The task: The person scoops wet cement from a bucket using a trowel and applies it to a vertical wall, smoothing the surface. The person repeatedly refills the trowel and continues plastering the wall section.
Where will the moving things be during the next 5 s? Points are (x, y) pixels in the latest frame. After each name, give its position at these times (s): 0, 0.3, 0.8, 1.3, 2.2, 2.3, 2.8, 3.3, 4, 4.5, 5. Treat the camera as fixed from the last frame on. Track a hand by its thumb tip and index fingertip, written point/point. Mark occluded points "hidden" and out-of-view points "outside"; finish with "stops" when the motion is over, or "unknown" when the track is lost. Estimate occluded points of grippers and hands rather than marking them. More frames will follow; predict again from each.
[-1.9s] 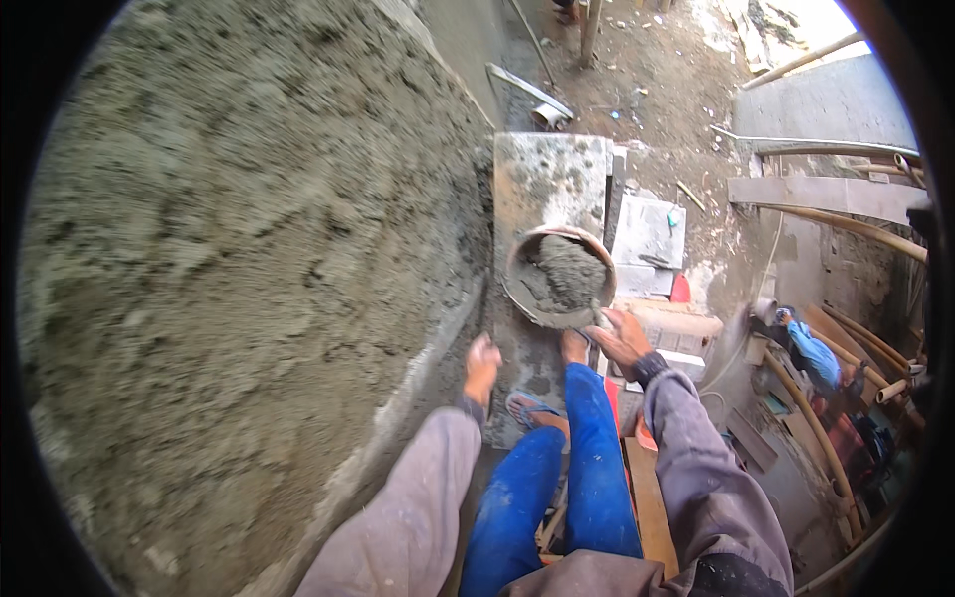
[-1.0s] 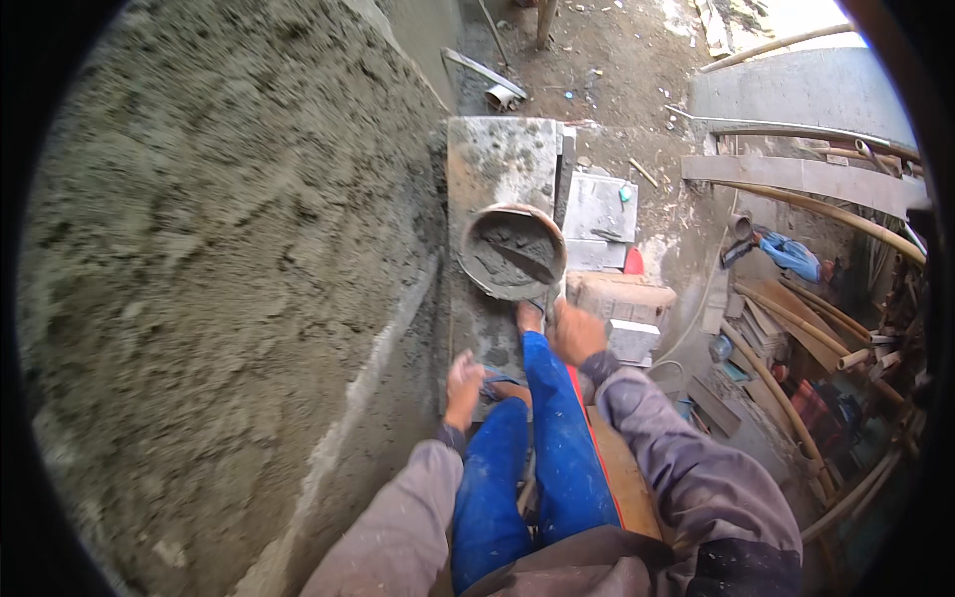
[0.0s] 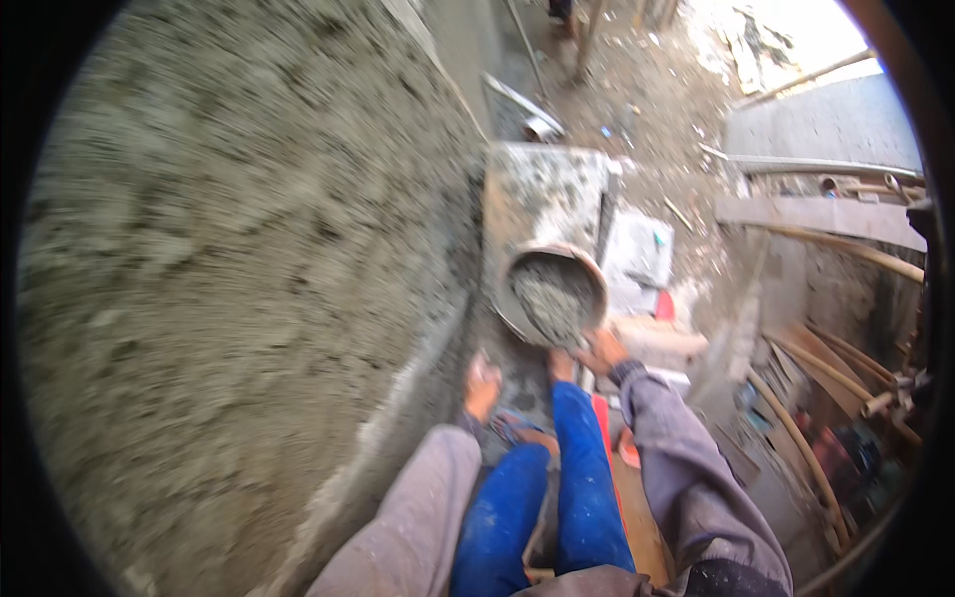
steel trowel with wooden handle: (569, 322) (592, 312) (397, 73) (597, 309) (591, 302) (565, 339) (521, 460) outside (286, 442) (455, 542) outside
cement-coated orange bucket with wire handle: (551, 294) (551, 294) (551, 294) (551, 294) (552, 311) (549, 334) (486, 508) (437, 596) outside hidden outside
left hand: (494, 368)/(485, 354) (445, 499)/(449, 502) (437, 553)/(439, 547) (508, 427)/(495, 408) (522, 340)/(511, 314) (513, 361)/(502, 331) (455, 488)/(425, 449) (432, 538)/(425, 522) (415, 568)/(380, 521) outside/(299, 555) (376, 559)/(334, 504)
right hand: (570, 352)/(576, 334) (591, 361)/(595, 356) (381, 156)/(397, 151) (614, 360)/(623, 346) (597, 344)/(606, 334) (568, 364)/(577, 354) (537, 494)/(551, 470) outside (413, 595)/(423, 561) (476, 563)/(500, 554) outside

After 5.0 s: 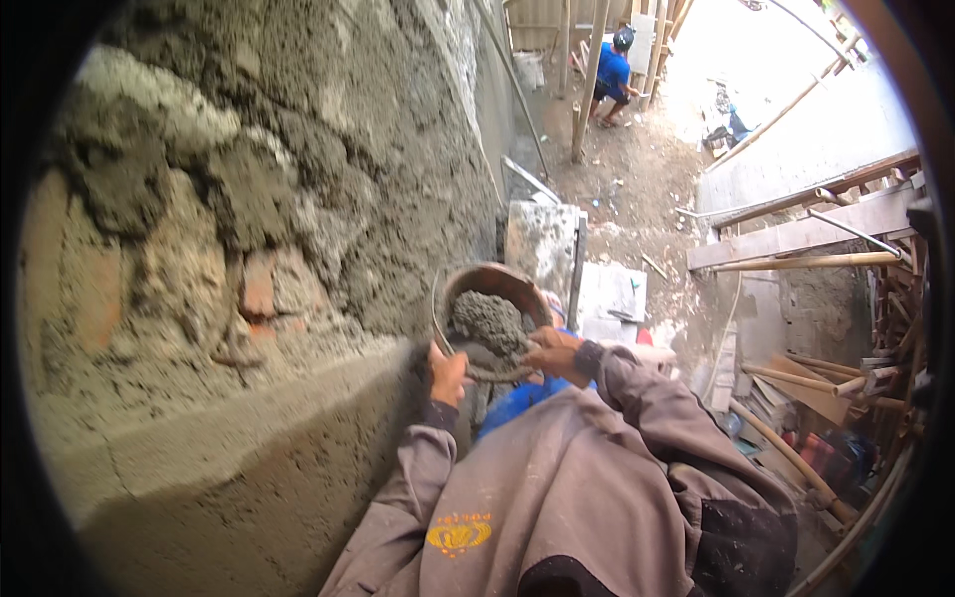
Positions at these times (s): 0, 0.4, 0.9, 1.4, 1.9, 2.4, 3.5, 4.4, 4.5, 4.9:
steel trowel with wooden handle: (504, 334) (592, 152) (448, 111) (495, 288) (486, 353) (521, 303) (536, 329) (550, 275) (582, 219) (395, 201)
cement-coated orange bucket with wire handle: (494, 319) (494, 314) (479, 326) (480, 316) (488, 336) (495, 304) (490, 348) (502, 318) (499, 319) (497, 334)
left hand: (461, 357)/(439, 334) (464, 371)/(442, 348) (466, 382)/(431, 367) (455, 346)/(429, 314) (456, 363)/(433, 327) (463, 349)/(434, 327) (469, 373)/(445, 339) (466, 357)/(444, 331) (467, 359)/(446, 333) (469, 384)/(444, 359)
right hand: (528, 358)/(531, 361) (575, 195)/(575, 192) (433, 176)/(446, 158) (513, 310)/(519, 308) (497, 371)/(501, 369) (535, 334)/(541, 337) (564, 348)/(562, 341) (562, 327)/(564, 327) (574, 278)/(573, 276) (399, 256)/(410, 243)

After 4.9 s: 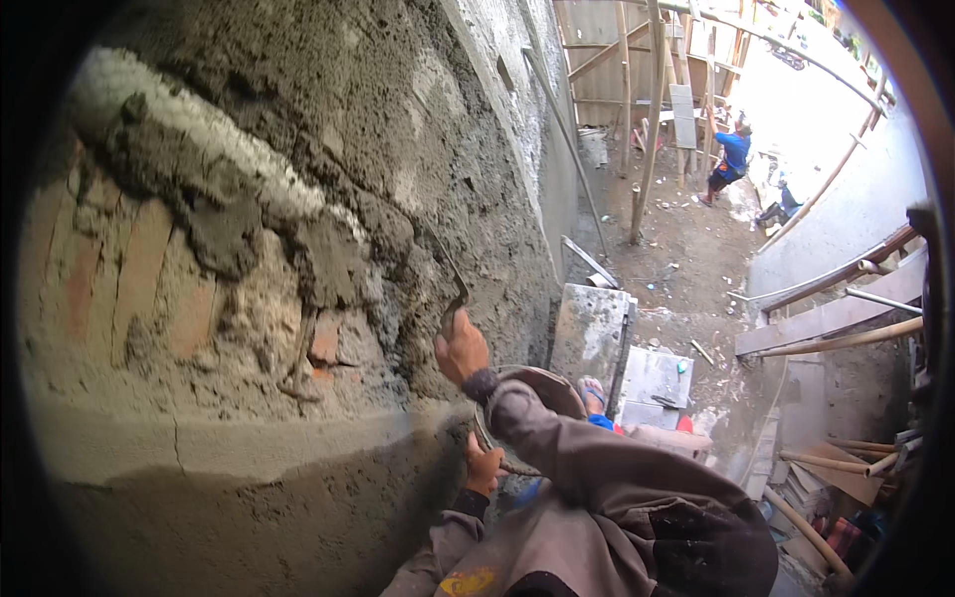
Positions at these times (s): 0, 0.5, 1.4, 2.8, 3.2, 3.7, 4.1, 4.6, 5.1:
steel trowel with wooden handle: (454, 279) (549, 405) (552, 415) (563, 367) (577, 396) (541, 424) (567, 363) (618, 190) (517, 166)
cement-coated orange bucket with wire handle: (530, 410) (538, 423) (536, 397) (549, 400) (547, 396) (549, 391) (553, 347) (547, 338) (536, 381)
left hand: (499, 452)/(480, 426) (498, 447)/(481, 414) (499, 423)/(483, 396) (508, 422)/(491, 390) (501, 416)/(496, 375) (499, 411)/(489, 374) (512, 374)/(498, 346) (511, 373)/(492, 347) (501, 410)/(480, 387)
right hand: (451, 329)/(463, 319) (563, 427)/(569, 428) (559, 445)/(565, 449) (584, 391)/(591, 385) (576, 414)/(583, 405) (549, 453)/(551, 457) (577, 398)/(580, 400) (597, 229)/(597, 228) (502, 244)/(508, 228)

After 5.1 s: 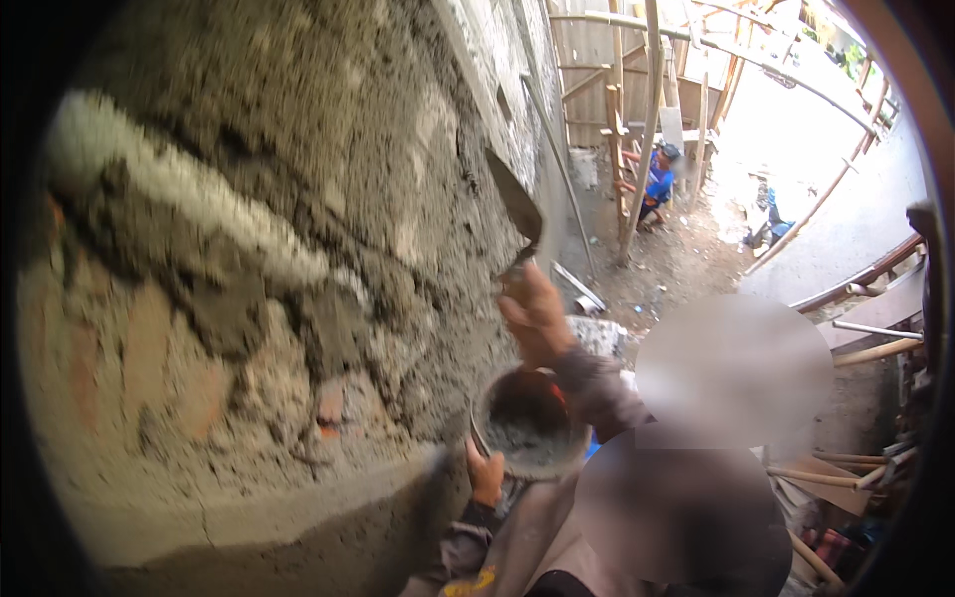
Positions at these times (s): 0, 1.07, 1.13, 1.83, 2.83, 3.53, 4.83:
steel trowel with wooden handle: (521, 221) (568, 393) (573, 392) (553, 405) (538, 216) (504, 180) (498, 166)
cement-coated orange bucket with wire handle: (530, 422) (533, 425) (536, 430) (547, 388) (522, 417) stops
left hand: (496, 450)/(475, 427) (477, 453)/(461, 419) (483, 453)/(466, 420) (505, 416)/(487, 385) (499, 452)/(468, 436) (502, 453)/(470, 443) (496, 446)/(472, 426)
right hand: (504, 301)/(510, 284) (566, 430)/(580, 418) (574, 426)/(583, 413) (566, 443)/(567, 446) (511, 237)/(518, 237) (481, 193)/(486, 195) (476, 206)/(490, 188)

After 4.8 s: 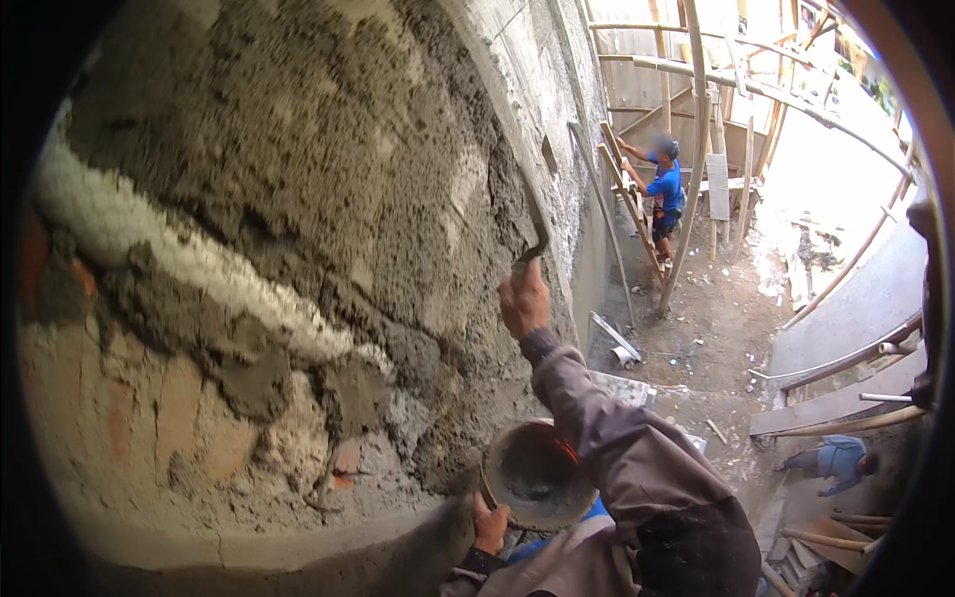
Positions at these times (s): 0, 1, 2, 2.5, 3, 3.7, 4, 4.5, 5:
steel trowel with wooden handle: (534, 234) (517, 480) (544, 500) (558, 491) (564, 512) (564, 498) (568, 524) (540, 535) (608, 473)
cement-coated orange bucket with wire handle: (539, 473) (554, 474) (536, 494) (526, 501) (531, 518) (530, 522) (542, 547) (558, 490) (535, 507)
left hand: (505, 503)/(485, 481) (497, 492)/(488, 451) (477, 511)/(457, 474) (466, 517)/(447, 476) (475, 526)/(453, 501) (481, 530)/(461, 509) (486, 547)/(484, 537) (502, 508)/(495, 475) (495, 530)/(482, 504)
right hand: (510, 274)/(525, 257) (560, 507)/(573, 503) (557, 527)/(568, 519) (558, 519)/(572, 510) (573, 527)/(583, 517) (577, 515)/(585, 509) (575, 535)/(571, 523) (557, 544)/(538, 541) (612, 503)/(596, 491)

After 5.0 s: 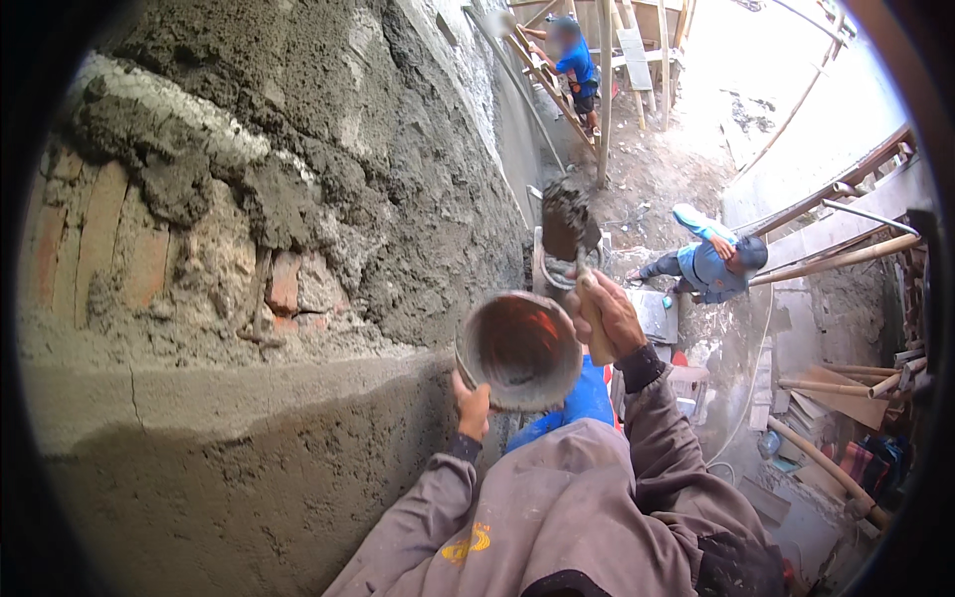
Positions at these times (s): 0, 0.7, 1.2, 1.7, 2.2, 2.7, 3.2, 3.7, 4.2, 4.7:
steel trowel with wooden handle: (573, 248) (494, 188) (558, 263) (560, 253) (557, 243) (531, 273) (537, 263) (518, 265) (512, 307) (520, 319)
cement-coated orange bucket with wire handle: (518, 351) (505, 373) (504, 273) (508, 255) (497, 253) (479, 242) (475, 240) (498, 247) (514, 260) (522, 254)
left hand: (484, 388)/(462, 365) (484, 419)/(454, 403) (467, 320)/(440, 287) (454, 309)/(417, 267) (441, 309)/(400, 273) (419, 295)/(375, 262) (417, 299)/(373, 264) (421, 306)/(391, 259) (439, 290)/(414, 257) (467, 287)/(439, 254)
right hand: (590, 280)/(569, 277) (482, 223)/(488, 223) (600, 304)/(594, 292) (566, 298)/(571, 264) (561, 284)/(569, 259) (547, 305)/(548, 276) (544, 295)/(552, 273) (535, 291)/(533, 294) (544, 300)/(512, 314) (543, 323)/(520, 335)

